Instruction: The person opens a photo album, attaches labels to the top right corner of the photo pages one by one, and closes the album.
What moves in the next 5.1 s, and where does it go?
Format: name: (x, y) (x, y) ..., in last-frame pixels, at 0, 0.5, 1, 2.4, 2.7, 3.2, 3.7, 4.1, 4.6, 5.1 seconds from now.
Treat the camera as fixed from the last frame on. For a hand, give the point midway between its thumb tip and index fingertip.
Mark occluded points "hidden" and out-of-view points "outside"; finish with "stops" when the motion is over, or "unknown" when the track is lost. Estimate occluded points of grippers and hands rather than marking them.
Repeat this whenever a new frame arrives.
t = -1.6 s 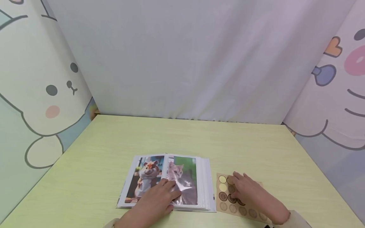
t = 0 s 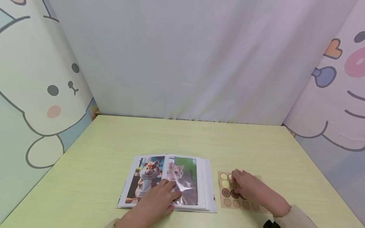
round gold sticker: hidden hidden hidden hidden (223, 173) (195, 158) (175, 156) (163, 156) (160, 159) (160, 159)
right hand: (236, 190) (237, 189) (236, 186) (238, 186) (225, 175) (198, 160) (177, 157) (166, 157) (162, 159) (163, 159)

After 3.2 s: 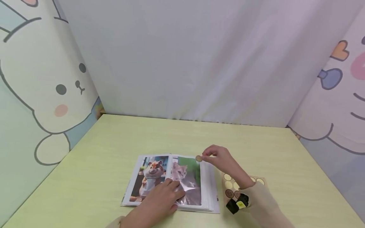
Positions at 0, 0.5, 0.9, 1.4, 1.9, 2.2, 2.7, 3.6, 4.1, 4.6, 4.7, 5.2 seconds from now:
round gold sticker: (198, 158) (179, 156) (167, 156) (164, 158) stops
right hand: (202, 160) (181, 157) (169, 157) (166, 158) (166, 159) (166, 159) (167, 161) (165, 160) (170, 156) (202, 155) (209, 157) (232, 174)

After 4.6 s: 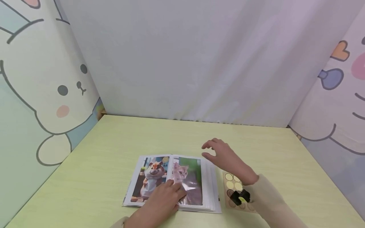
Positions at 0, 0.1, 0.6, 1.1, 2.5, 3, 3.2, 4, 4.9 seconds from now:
right hand: (203, 155) (210, 157) (233, 174) (247, 189) (247, 188) (247, 190) (247, 192) stops

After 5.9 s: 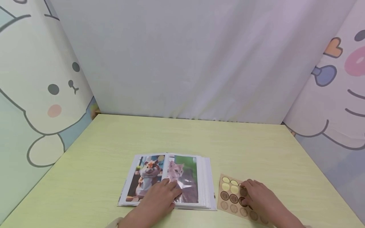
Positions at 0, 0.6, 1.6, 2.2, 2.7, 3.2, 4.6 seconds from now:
sheet of round stickers: (244, 199) (244, 200) (244, 200) (246, 202) (246, 201) (245, 200) (249, 185)
right hand: (244, 197) (244, 198) (245, 201) (244, 198) (246, 197) (246, 197) (249, 181)

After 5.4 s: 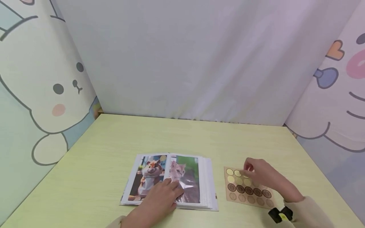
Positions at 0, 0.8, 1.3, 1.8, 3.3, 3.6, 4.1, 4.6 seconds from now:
round gold sticker: (242, 173) (198, 157) (195, 160) stops
right hand: (245, 175) (202, 158) (199, 160) (199, 162) (197, 162) (194, 162) (204, 152) (221, 160)

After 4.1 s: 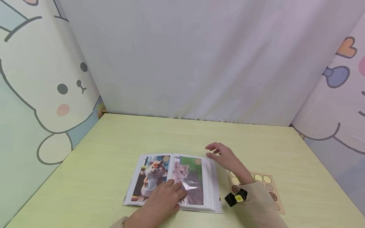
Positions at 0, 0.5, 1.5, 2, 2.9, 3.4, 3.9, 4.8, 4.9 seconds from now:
right hand: (207, 153) (225, 161) (205, 187) (205, 188) (206, 189) (207, 189) (205, 188) (204, 177) (204, 178)

